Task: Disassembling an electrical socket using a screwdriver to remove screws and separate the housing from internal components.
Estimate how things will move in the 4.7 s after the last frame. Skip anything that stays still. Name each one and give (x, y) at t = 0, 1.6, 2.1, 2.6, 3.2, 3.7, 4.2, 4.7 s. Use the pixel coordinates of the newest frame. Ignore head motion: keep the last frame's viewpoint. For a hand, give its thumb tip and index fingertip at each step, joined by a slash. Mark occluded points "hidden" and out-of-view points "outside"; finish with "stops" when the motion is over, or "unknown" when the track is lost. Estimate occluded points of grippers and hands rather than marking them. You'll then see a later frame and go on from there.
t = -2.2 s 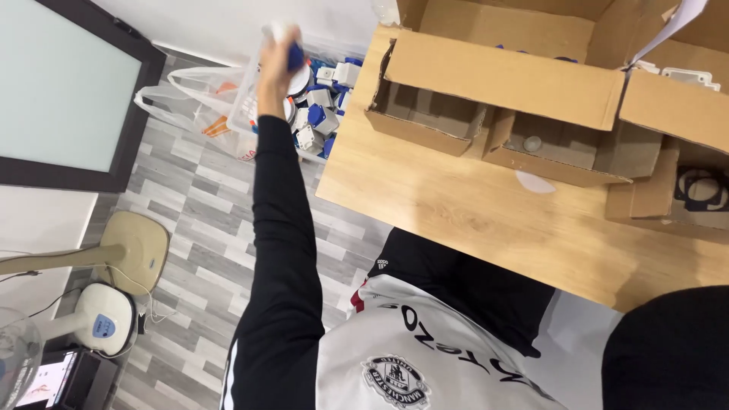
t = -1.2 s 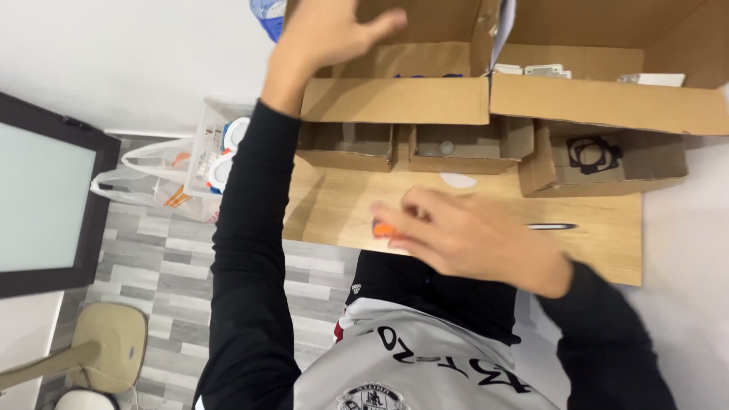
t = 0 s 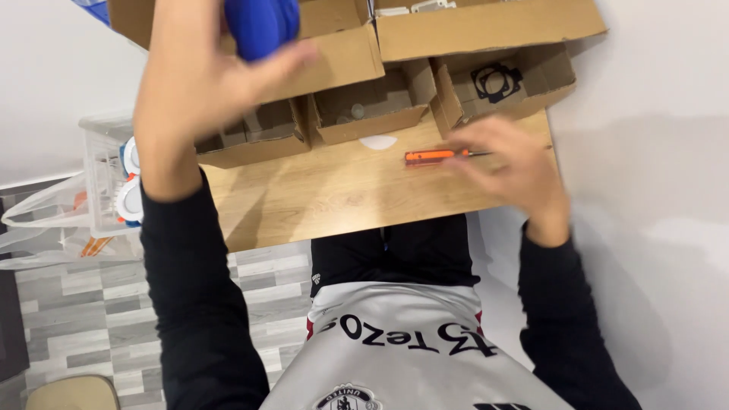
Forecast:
black rubber gasket: (496, 82) hidden hidden (426, 196) (393, 198) stops

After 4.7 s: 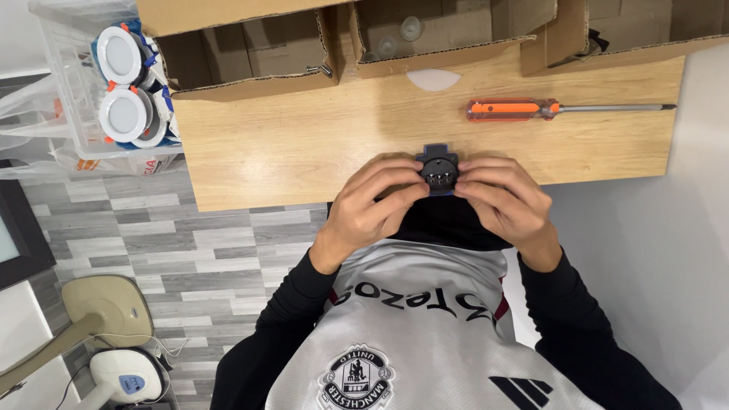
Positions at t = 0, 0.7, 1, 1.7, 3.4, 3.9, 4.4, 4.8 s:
blue socket cover with black terminal block: (439, 171) (438, 169) (438, 171) (435, 175) (418, 176) (419, 178) (410, 175) (365, 177)
black rubber gasket: (439, 170) (438, 169) (438, 171) (436, 176) (421, 177) (422, 179) (413, 175) (366, 180)
white socket housing: hidden hidden hidden hidden hidden hidden outside (474, 157)
left hand: (422, 183)/(431, 189) (423, 183)/(430, 181) (417, 186)/(427, 188) (444, 194)/(428, 158) (425, 192)/(416, 149) (426, 196)/(425, 155) (421, 195)/(408, 143) (381, 200)/(348, 145)

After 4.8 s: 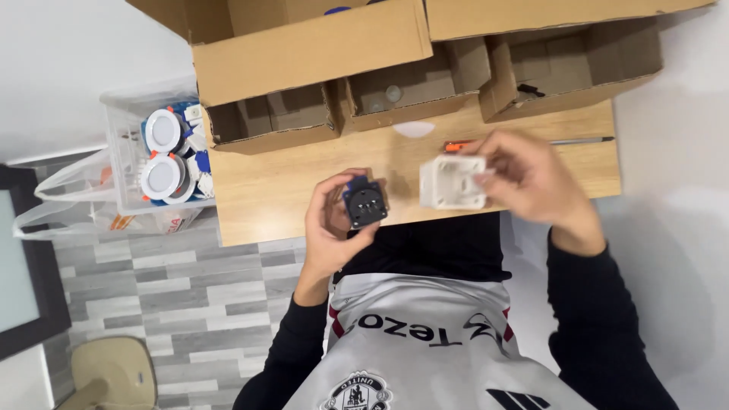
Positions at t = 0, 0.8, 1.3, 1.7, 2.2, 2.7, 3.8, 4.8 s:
blue socket cover with black terminal block: (364, 203) (409, 200) (421, 197) (422, 198) (420, 216) (417, 218) (399, 203) (396, 204)
white socket housing: (453, 182) (428, 197) (429, 197) (428, 197) (418, 188) (413, 191) (395, 176) (392, 176)
small translucent white plug: (394, 93) (394, 93) (394, 93) (394, 93) (394, 93) (394, 93) hidden (461, 112)
left hand: (380, 222)/(350, 177) (418, 221)/(410, 187) (428, 217)/(429, 186) (434, 226)/(435, 187) (426, 236)/(406, 156) (424, 232)/(404, 167) (407, 213)/(388, 160) (402, 213)/(385, 160)
right hand: (477, 173)/(480, 168) (440, 210)/(442, 186) (442, 217)/(442, 185) (426, 215)/(428, 174) (425, 242)/(429, 169) (425, 230)/(431, 168) (375, 87)/(398, 89) (456, 123)/(457, 107)

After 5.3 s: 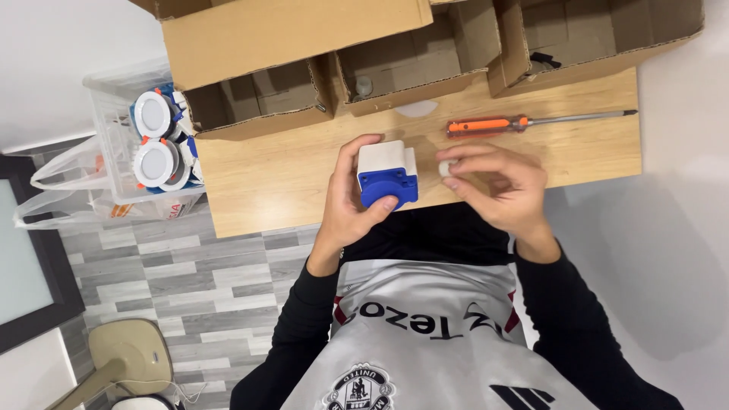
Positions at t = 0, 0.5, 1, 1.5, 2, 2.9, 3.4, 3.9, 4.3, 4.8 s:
orange-handled screwdriver: (539, 121) (539, 121) (539, 121) (539, 121) (539, 121) (562, 124) (536, 145) (517, 160) (493, 162) (537, 160)
blue socket cover with black terminal block: (388, 189) (390, 191) (395, 196) (404, 207) (423, 221) (417, 183) (409, 176) (393, 161) (395, 151) (398, 151)
white socket housing: (385, 158) (388, 160) (394, 165) (401, 175) (419, 195) (402, 184) (391, 181) (380, 158) hidden hidden
small translucent white plug: (447, 169) (436, 169) (429, 173) (432, 171) hidden hidden hidden hidden hidden hidden
left hand: (393, 196)/(372, 131) (393, 198)/(376, 133) (400, 211)/(383, 138) (409, 230)/(389, 150) (432, 237)/(420, 170) (429, 212)/(409, 156) (418, 207)/(404, 153) (387, 165)/(391, 136) (382, 146)/(394, 126) (393, 156)/(386, 121)
right hand: (440, 179)/(449, 168) (433, 178)/(435, 167) (427, 180)/(428, 170) (437, 172)/(437, 167) (449, 158)/(444, 191) (540, 135)/(556, 108) unknown

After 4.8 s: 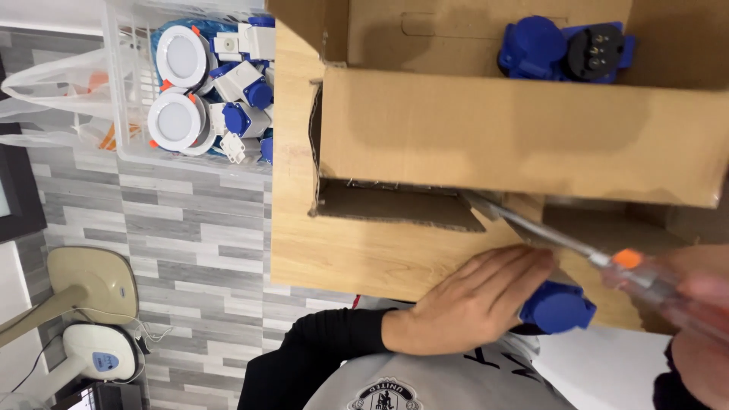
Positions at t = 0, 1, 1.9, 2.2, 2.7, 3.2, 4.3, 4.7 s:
orange-handled screwdriver: (621, 270) (691, 375) outside outside outside outside outside outside
blue socket cover with black terminal block: (557, 307) (571, 348) (571, 348) (571, 350) (564, 342) (556, 329) stops
white socket housing: hidden (549, 329) (549, 329) (557, 350) (549, 337) (543, 325) stops
small metal screw: hidden (492, 339) (558, 388) outside outside outside outside outside
left hand: (536, 296)/(548, 261) (511, 379)/(516, 366) (527, 352)/(553, 367) (570, 381)/(597, 362) (540, 359)/(573, 349) (534, 347)/(560, 336) stops
right hand: (697, 302)/(673, 292) outside outside outside outside outside outside outside

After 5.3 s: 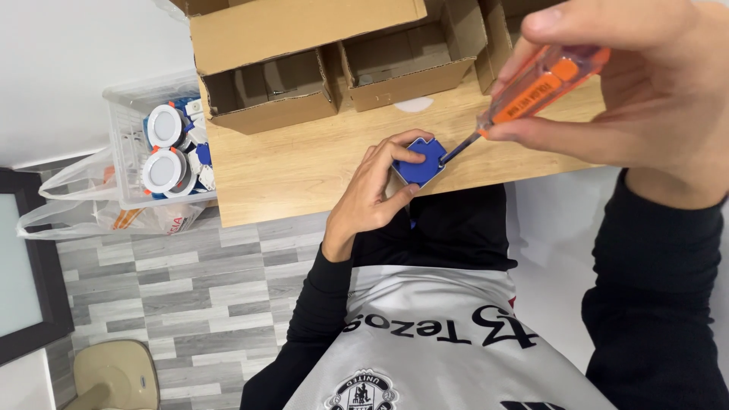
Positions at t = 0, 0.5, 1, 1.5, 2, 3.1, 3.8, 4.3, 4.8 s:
small metal screw: (441, 163) (442, 164) (443, 164) (444, 165) (445, 163) (445, 163) (448, 165) (453, 174) (463, 194)
right hand: (487, 132)/(537, 19) (448, 129)/(545, 29) (508, 143)/(533, 30) (465, 138)/(527, 46) (497, 146)/(521, 42) (478, 142)/(511, 46) (528, 128)/(501, 50) (452, 127)/(494, 50) (480, 123)/(481, 59)

